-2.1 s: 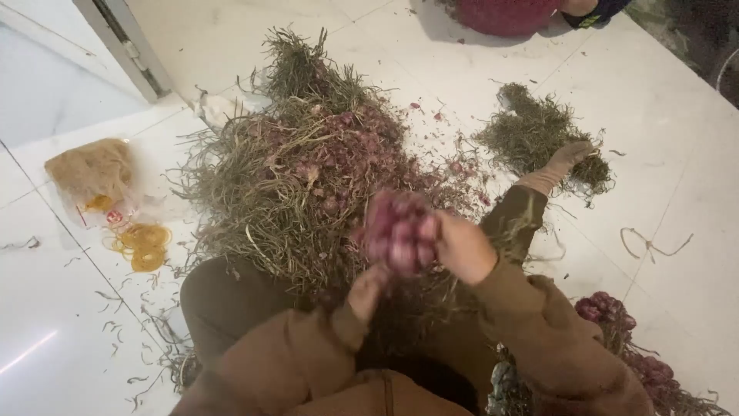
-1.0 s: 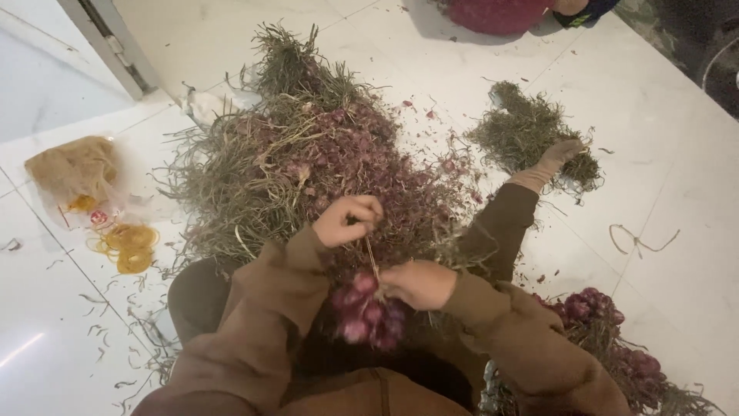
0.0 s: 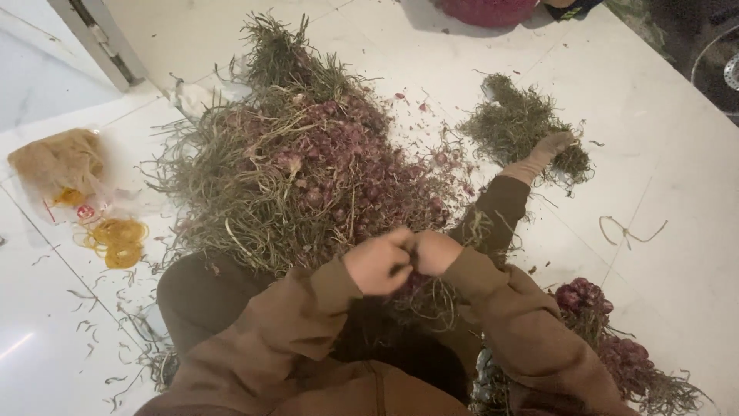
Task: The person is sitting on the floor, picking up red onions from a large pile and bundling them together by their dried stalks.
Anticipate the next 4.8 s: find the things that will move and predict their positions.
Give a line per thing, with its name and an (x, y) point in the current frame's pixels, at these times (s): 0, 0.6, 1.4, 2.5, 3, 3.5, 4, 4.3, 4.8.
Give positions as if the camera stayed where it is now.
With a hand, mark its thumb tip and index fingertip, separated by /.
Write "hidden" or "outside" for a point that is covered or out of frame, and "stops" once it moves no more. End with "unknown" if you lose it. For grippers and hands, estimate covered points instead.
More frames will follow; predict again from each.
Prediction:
large tied bunch of red onions: (416, 283) (378, 234) (398, 238) (384, 248) (392, 244) (438, 247) (610, 259) (566, 298) (544, 290)
left hand: (407, 264)/(403, 270) (373, 241)/(375, 217) (392, 242)/(389, 233) (391, 240)/(379, 233) (384, 239)/(387, 232) (443, 299)/(415, 242) (337, 320)/(342, 325) (338, 318)/(341, 328) (340, 256)/(347, 269)
right hand: (410, 262)/(415, 258) (398, 239)/(392, 214) (416, 259)/(419, 254) (392, 256)/(389, 230) (388, 251)/(392, 242) (438, 236)/(454, 210) (613, 318)/(590, 273) (574, 284)/(573, 275) (579, 350)/(601, 331)

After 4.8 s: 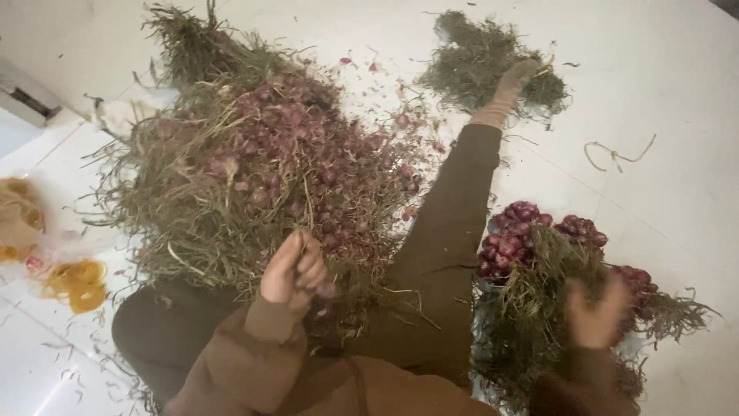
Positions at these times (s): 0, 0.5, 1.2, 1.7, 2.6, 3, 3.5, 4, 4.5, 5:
small bunch of red onions with stalks: hidden hidden (418, 259) (387, 291) (347, 287) (362, 262) (374, 235) (353, 268) (361, 276) (373, 258)
left hand: (299, 240)/(308, 252) (305, 240)/(318, 254) (318, 288)/(314, 265) (336, 267)/(338, 250) (338, 254)/(340, 246) (273, 203)/(274, 181) (310, 249)/(306, 227) (343, 252)/(337, 251) (331, 240)/(329, 236) (281, 191)/(274, 172)
right hand: (568, 289)/(589, 267) (352, 274)/(355, 256) (412, 269)/(405, 260) (388, 292)/(381, 289) (356, 294)/(346, 294) (364, 275)/(357, 270) (357, 244)/(355, 238) (340, 277)/(345, 277) (359, 285)/(361, 289) (372, 269)/(364, 269)

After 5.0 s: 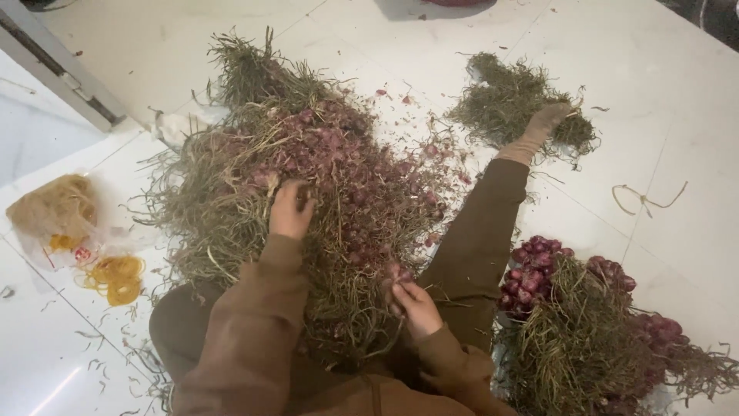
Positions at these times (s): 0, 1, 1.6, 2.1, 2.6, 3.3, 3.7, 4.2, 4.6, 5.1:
small bunch of red onions with stalks: (396, 276) (399, 271) (411, 273) (485, 268) (444, 298) (433, 250) (409, 264) (453, 258) (432, 253) (380, 267)
left hand: (313, 205)/(308, 187) (338, 199)/(339, 186) (387, 263)/(393, 256) (409, 355)/(416, 343) (357, 198)/(358, 193) (399, 232)/(411, 212) (397, 285)/(394, 277) (336, 183)/(332, 171) (335, 178)/(330, 162) (374, 243)/(369, 247)
right hand: (394, 286)/(386, 286) (409, 276)/(396, 278) (429, 276)/(425, 291) (482, 274)/(479, 251) (444, 305)/(448, 298) (438, 260)/(428, 257) (416, 265)/(403, 266) (463, 260)/(449, 262) (426, 265)/(421, 253) (376, 280)/(379, 260)

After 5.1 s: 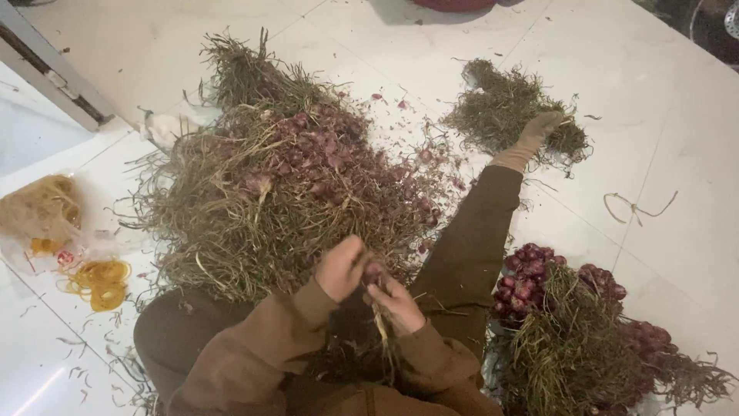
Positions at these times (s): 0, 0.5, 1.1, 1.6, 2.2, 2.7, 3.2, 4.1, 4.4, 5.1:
small bunch of red onions with stalks: (374, 276) (382, 275) (408, 277) (406, 249) (395, 252) (394, 244) (445, 271) (405, 268) (405, 251) (394, 283)
left hand: (369, 253)/(363, 256) (373, 261)/(373, 259) (322, 193)/(322, 180) (357, 240)/(362, 238) (403, 233)/(395, 236) (365, 251)/(358, 251) (408, 310)/(421, 285) (334, 175)/(328, 165) (380, 222)/(386, 199) (388, 283)/(405, 269)
right hand: (370, 289)/(373, 269) (376, 289)/(375, 285) (410, 287)/(407, 279) (404, 257)/(405, 268) (366, 263)/(373, 249) (382, 249)/(384, 266) (438, 278)/(426, 272) (411, 279)/(407, 285) (402, 260)/(394, 266) (376, 302)/(369, 296)

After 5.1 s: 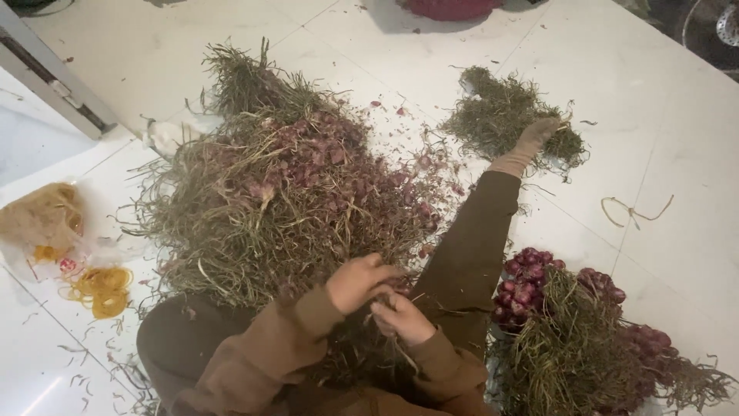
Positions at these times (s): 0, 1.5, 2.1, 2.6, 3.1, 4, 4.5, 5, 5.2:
small bunch of red onions with stalks: (393, 287) (386, 270) (376, 285) (384, 281) (380, 289) (412, 265) (384, 272) (389, 281) (398, 281)
left hand: (386, 287)/(403, 273) (373, 274)/(363, 272) (349, 234)/(344, 221) (375, 263)/(369, 228) (348, 239)/(351, 239) (315, 219)/(299, 200) (372, 264)/(363, 266) (324, 204)/(320, 174) (270, 163)/(274, 160)
right hand: (375, 306)/(367, 300) (377, 282)/(368, 274) (370, 293)/(364, 291) (380, 291)/(375, 299) (385, 304)/(379, 305) (406, 264)/(402, 270) (364, 283)/(368, 293) (390, 293)/(384, 295) (397, 291)/(398, 305)

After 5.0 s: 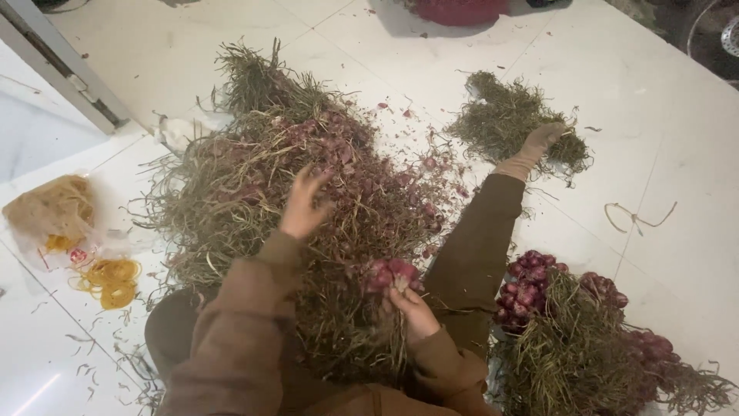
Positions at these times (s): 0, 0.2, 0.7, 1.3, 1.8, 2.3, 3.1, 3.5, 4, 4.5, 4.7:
small bunch of red onions with stalks: (393, 280) (402, 279) (416, 267) (402, 276) (386, 275) (406, 260) (419, 275) (413, 276) (404, 281) (412, 279) (416, 280)
left hand: (331, 202)/(327, 173) (278, 161)/(282, 158) (318, 178)/(322, 161) (391, 261)/(386, 262) (270, 194)/(258, 181) (368, 246)/(366, 246) (391, 307)/(397, 301) (395, 287)/(398, 276) (380, 263)/(380, 256) (340, 205)/(345, 199) (351, 202)/(358, 187)
right hand: (393, 292)/(387, 293) (400, 289)/(401, 303) (412, 276)/(405, 278) (387, 290)/(387, 296) (394, 283)/(387, 287) (403, 273)/(395, 273) (409, 284)/(406, 279) (401, 289)/(395, 286) (390, 298)/(387, 298) (412, 286)/(408, 299) (414, 285)/(409, 294)

